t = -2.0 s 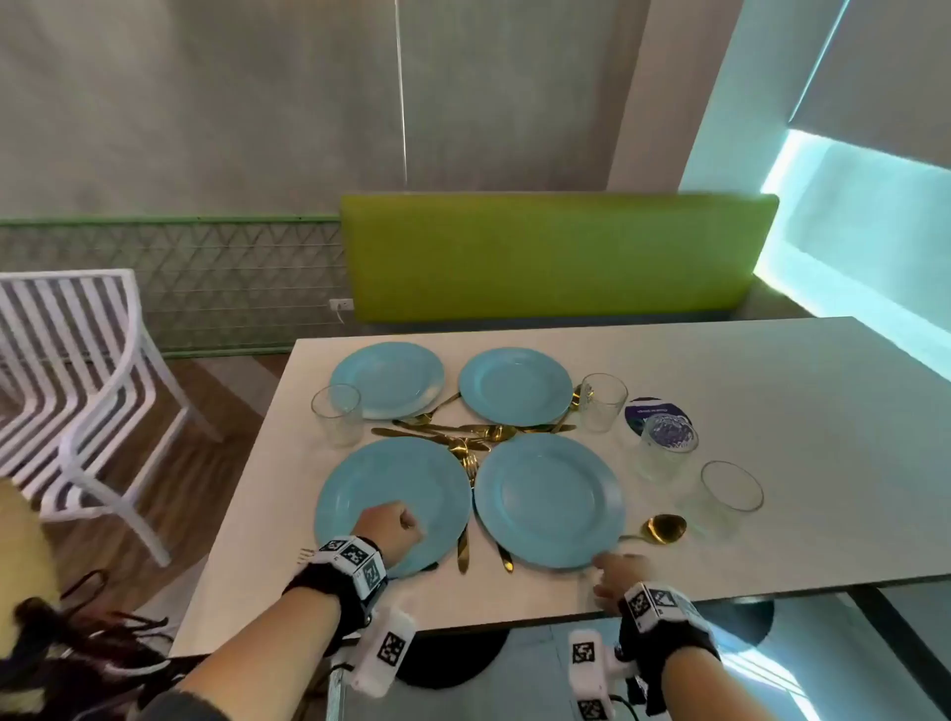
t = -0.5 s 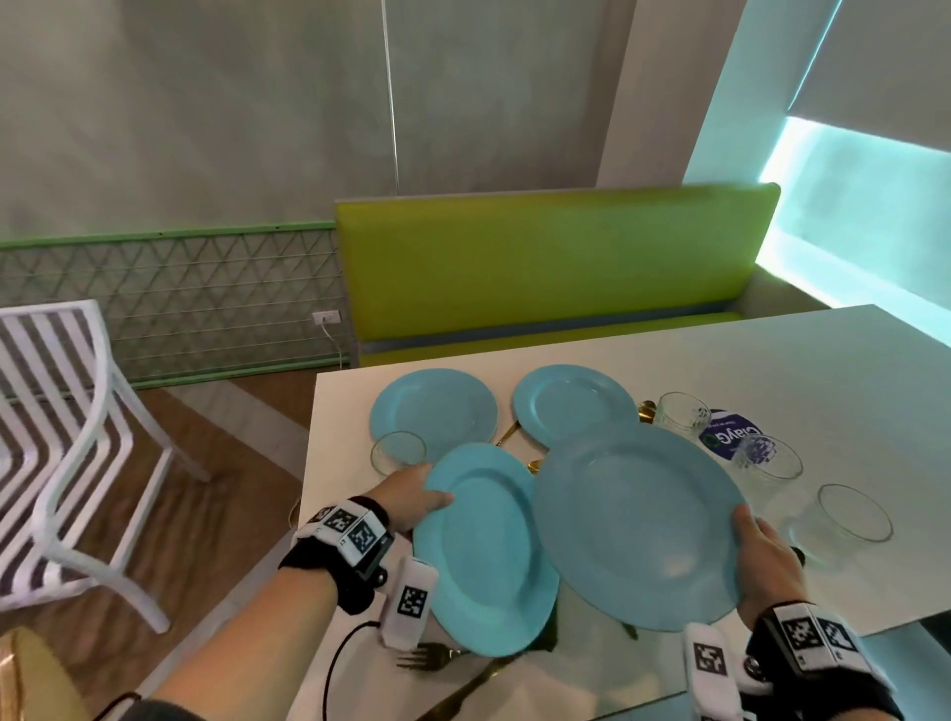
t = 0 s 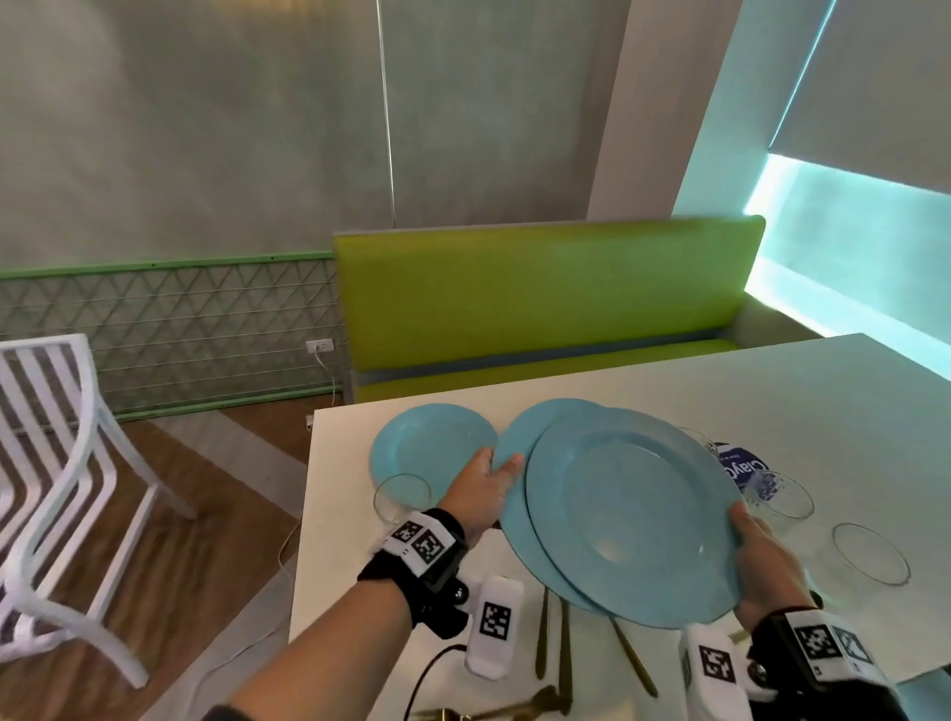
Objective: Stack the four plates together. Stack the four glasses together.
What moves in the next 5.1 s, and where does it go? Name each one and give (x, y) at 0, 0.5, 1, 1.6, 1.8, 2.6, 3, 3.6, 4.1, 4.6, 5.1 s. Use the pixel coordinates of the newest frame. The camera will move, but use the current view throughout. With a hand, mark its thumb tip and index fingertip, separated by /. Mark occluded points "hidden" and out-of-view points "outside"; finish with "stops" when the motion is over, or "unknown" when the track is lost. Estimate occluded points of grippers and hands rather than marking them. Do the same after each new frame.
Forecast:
blue plate: (635, 516) (621, 426) (621, 388) (608, 397) (591, 390) (535, 386) (481, 383) (491, 388) (524, 382) (514, 374) (454, 431)
blue plate: (431, 452) (431, 452) (436, 449) (452, 428) (451, 407) hidden hidden hidden hidden hidden hidden
blue plate: (592, 454) (592, 454) (592, 454) (592, 454) (592, 454) (592, 454) (584, 441) (592, 416) (614, 360) hidden hidden
left hand: (519, 454)/(524, 457) (518, 387)/(551, 416) (437, 458)/(392, 462) (433, 433)/(416, 440) (422, 394)/(410, 403) (493, 374)/(478, 369) (446, 384)/(429, 384) (455, 387)/(441, 389) (473, 373)/(467, 375) (466, 378)/(443, 370) (353, 401)/(339, 408)
right hand: (735, 498)/(712, 495) (684, 406)/(674, 401) (678, 368)/(671, 366) (660, 373)/(651, 370) (642, 366)/(634, 366) (598, 356)/(588, 367) (608, 468)/(634, 459) (623, 425)/(620, 430) (625, 366)/(616, 363) (563, 358)/(556, 357) (483, 424)/(487, 422)

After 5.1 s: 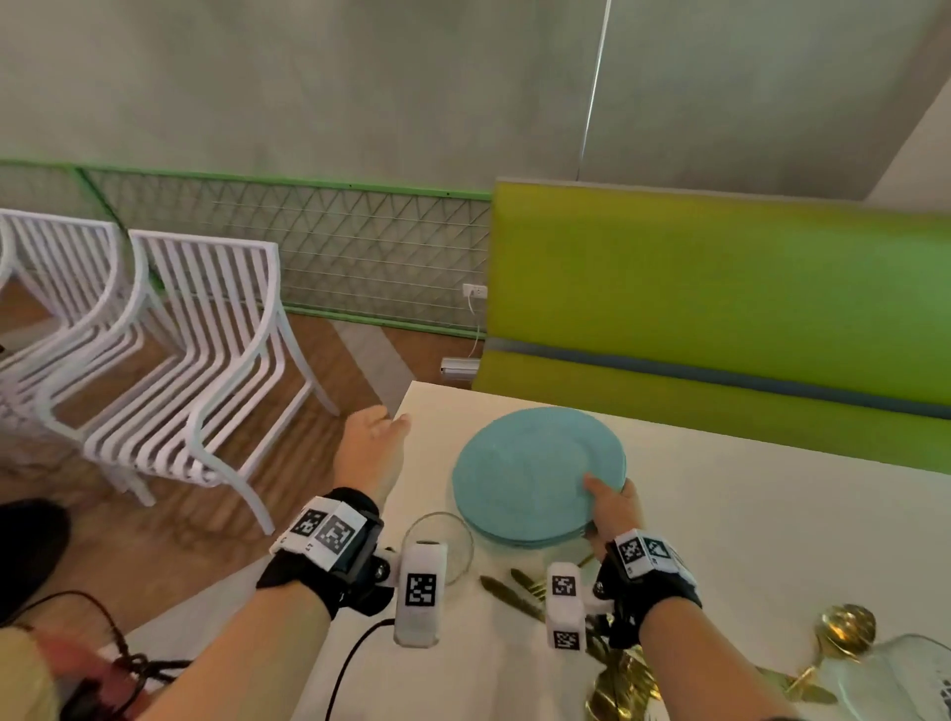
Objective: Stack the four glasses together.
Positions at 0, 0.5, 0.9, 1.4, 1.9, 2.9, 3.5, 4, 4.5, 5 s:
blue plate: (538, 473) (485, 469) (466, 466) stops
clear drinking glass: (438, 549) (438, 549) (438, 549) (438, 549) (438, 549) (417, 565) (383, 563) (379, 553) (382, 547) (382, 537)
clear drinking glass: (899, 681) (899, 681) (899, 681) (899, 681) (899, 681) (918, 687) (563, 588) (462, 577) (461, 559) (461, 556)
left hand: (408, 413)/(398, 412) (367, 446)/(366, 439) (365, 466)/(368, 461) (457, 479)/(448, 462) (460, 633)/(375, 545) (442, 600)/(400, 547) (412, 609)/(375, 550) (403, 593)/(368, 541) (404, 608)/(367, 542) (470, 629)/(405, 548)
right hand: (580, 478)/(587, 476) (518, 491)/(529, 494) (515, 499)/(538, 486) (615, 574)/(613, 559) outside/(727, 699) (851, 688)/(940, 699) (516, 630)/(580, 573) (422, 622)/(481, 564) (442, 622)/(511, 564) outside

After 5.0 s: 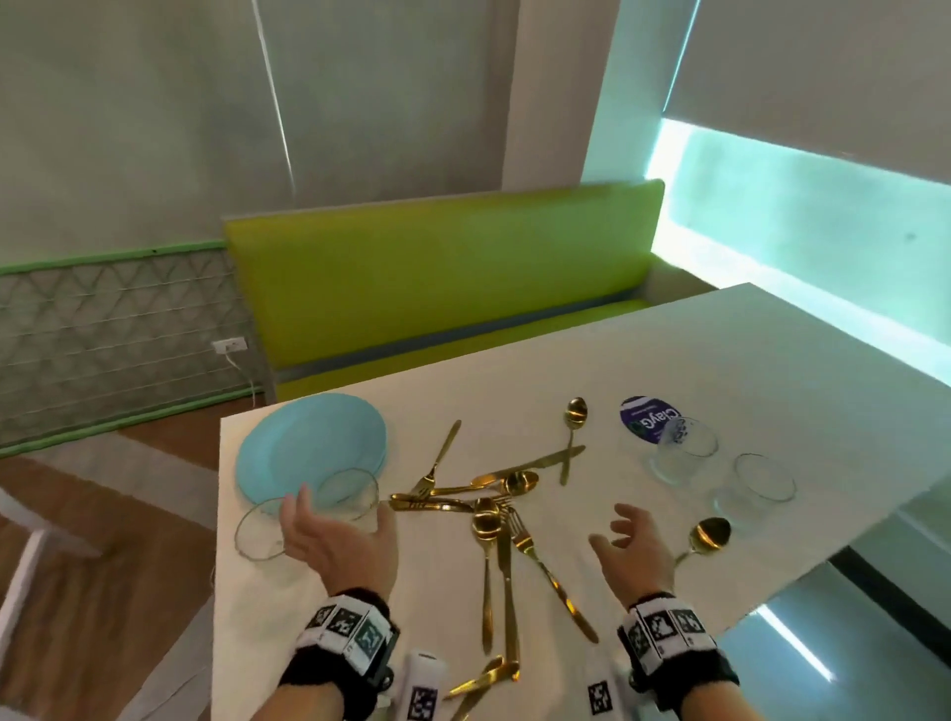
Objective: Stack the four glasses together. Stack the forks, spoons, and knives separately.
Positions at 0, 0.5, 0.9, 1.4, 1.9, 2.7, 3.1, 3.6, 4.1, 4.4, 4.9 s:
clear drinking glass: (682, 450) (682, 450) (679, 453) (682, 457) (541, 478) (295, 614) (301, 594) (292, 596) stops
clear drinking glass: (755, 491) (755, 491) (757, 493) (753, 480) (654, 446) (385, 575) (369, 559) stops
gold fork: (547, 571) (547, 571) (547, 571) (547, 571) (547, 571) (547, 571) (547, 571) (547, 571) (547, 548) (557, 536) (428, 541)
left hand: (387, 516)/(310, 496) (649, 478)/(594, 432) (709, 482)/(651, 434) (707, 477)/(666, 435) (581, 513)/(528, 462) (332, 643)/(268, 614) (342, 621)/(263, 588) (359, 546)/(295, 502) (481, 518)/(474, 494) (511, 516)/(506, 519) (431, 516)/(448, 527)
right hand: (591, 534)/(613, 507) (776, 535)/(819, 523) (738, 522)/(767, 491) (729, 510)/(754, 480) (620, 481)/(651, 440) (372, 630)/(402, 557) (375, 605)/(392, 539) (477, 575)/(486, 542) (556, 564)/(561, 566) (554, 536)/(560, 545) (447, 576)/(450, 570)

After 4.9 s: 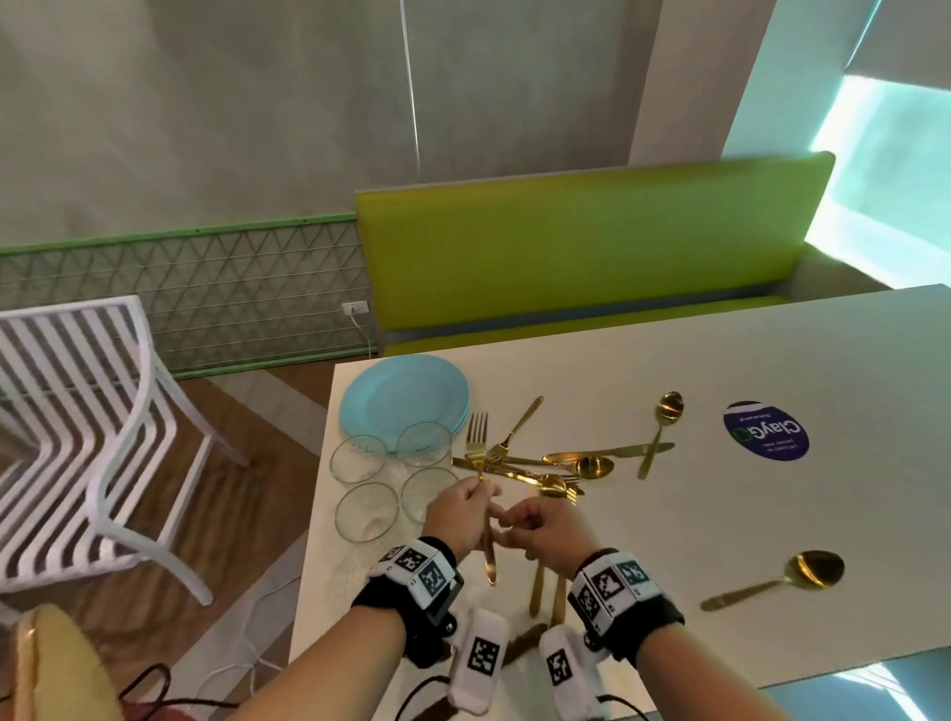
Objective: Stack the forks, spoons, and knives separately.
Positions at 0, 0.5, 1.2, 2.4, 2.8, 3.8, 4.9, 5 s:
gold fork: (483, 498) (428, 523) (495, 492) (500, 462) hidden hidden hidden hidden
gold fork: hidden (458, 646) (502, 501) hidden hidden hidden hidden hidden
gold fork: (514, 430) (514, 430) (514, 430) (514, 430) (507, 442) (522, 403) hidden hidden
gold spoon: (541, 565) (541, 565) (541, 565) (504, 472) (452, 431) (500, 413) hidden hidden
left hand: (489, 476)/(504, 490) (433, 503)/(448, 521) (505, 471)/(520, 489) (511, 444)/(523, 457) (459, 418)/(467, 421) (507, 395)/(514, 397) (486, 396)/(490, 409) (496, 391)/(497, 402)
right hand: (496, 534)/(499, 528) (488, 635)/(491, 622) (496, 495)/(503, 493) (503, 473)/(509, 482) (520, 415)/(501, 410) (515, 390)/(521, 395) (532, 452)/(530, 451) (541, 443)/(535, 441)

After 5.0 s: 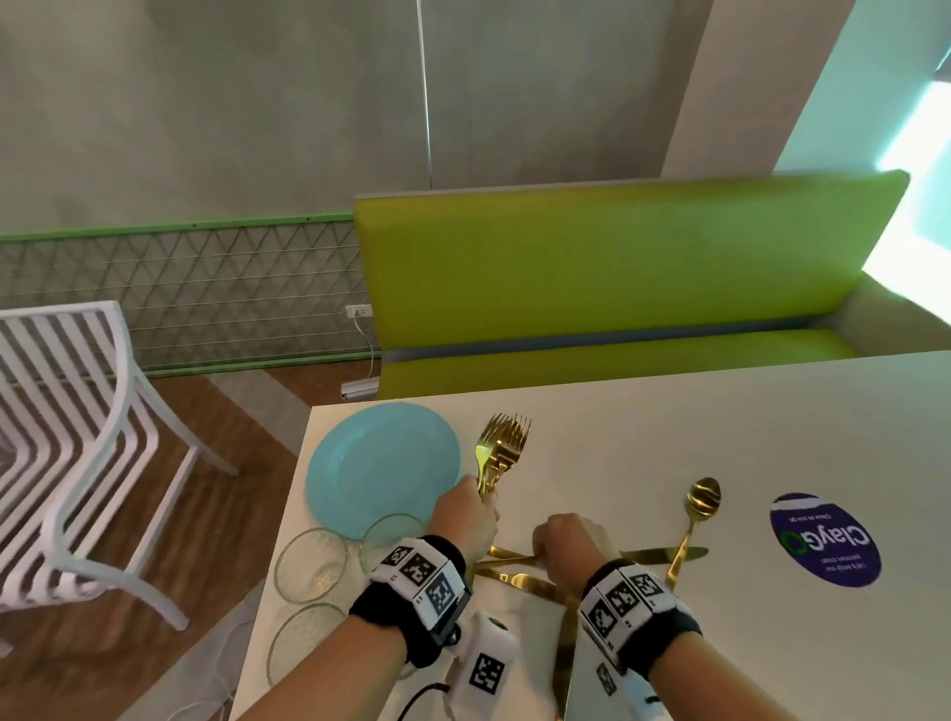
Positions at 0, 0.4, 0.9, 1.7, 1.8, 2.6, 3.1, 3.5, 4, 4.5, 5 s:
gold fork: (516, 560) (623, 518) hidden hidden hidden hidden hidden hidden hidden hidden hidden
gold spoon: (692, 525) (692, 525) (691, 530) (629, 521) (637, 531) hidden hidden hidden hidden hidden hidden
gold spoon: outside outside outside outside outside outside (641, 518) hidden hidden hidden hidden
left hand: (490, 485)/(492, 495) (575, 534)/(573, 534) (567, 518)/(567, 521) (627, 509)/(632, 519) (649, 523)/(655, 528) (675, 591)/(676, 595) (639, 527)/(644, 527) (546, 487)/(543, 484) (509, 483)/(491, 465) (501, 484)/(478, 458) (548, 526)/(547, 518)
right hand: (543, 551)/(536, 543) (581, 530)/(573, 529) (695, 535)/(697, 545) (633, 514)/(637, 528) (641, 526)/(639, 538) outside (636, 518)/(652, 537) (585, 475)/(598, 492) (634, 496)/(647, 505) (643, 523)/(653, 529) (635, 523)/(647, 529)

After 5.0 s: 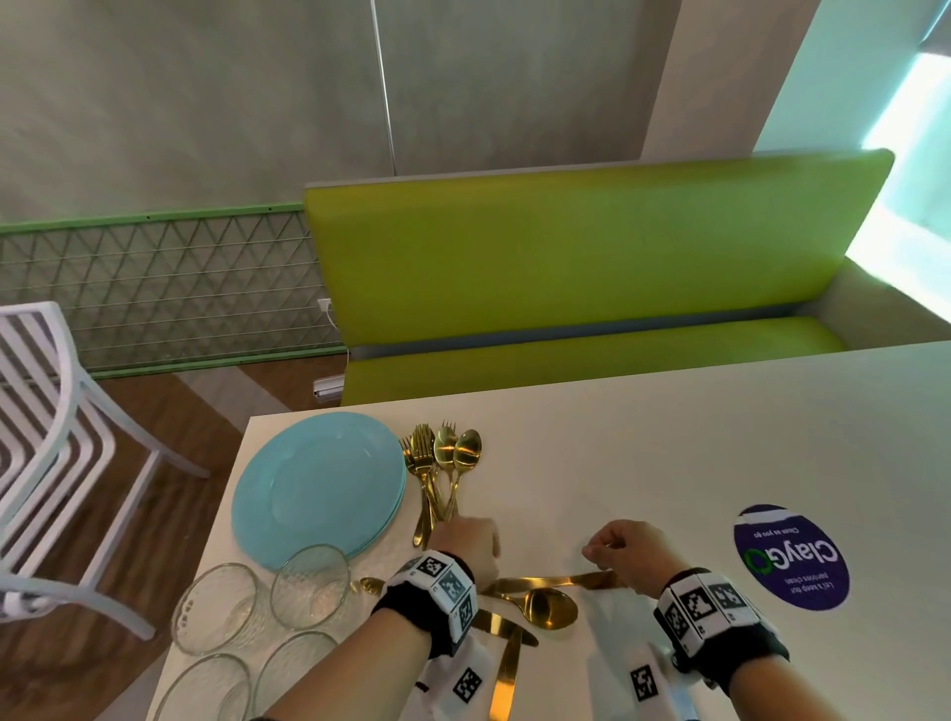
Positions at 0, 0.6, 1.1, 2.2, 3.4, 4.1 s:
gold spoon: (523, 601) (516, 543) (444, 473) hidden hidden hidden
gold knife: (565, 581) (572, 584) (574, 580) (653, 605) (580, 547) (491, 563)
gold knife: (483, 620) (483, 620) (483, 620) (446, 624) (522, 538) (483, 590)
left hand: (490, 550)/(491, 540) (495, 549)/(492, 543) (435, 489)/(424, 487) (420, 594)/(419, 589) (529, 545)/(529, 543) (493, 572)/(501, 580)
right hand: (582, 546)/(593, 554) (598, 568)/(608, 578) (549, 589)/(542, 575) (658, 629)/(666, 635) (584, 549)/(582, 561) (513, 588)/(513, 607)

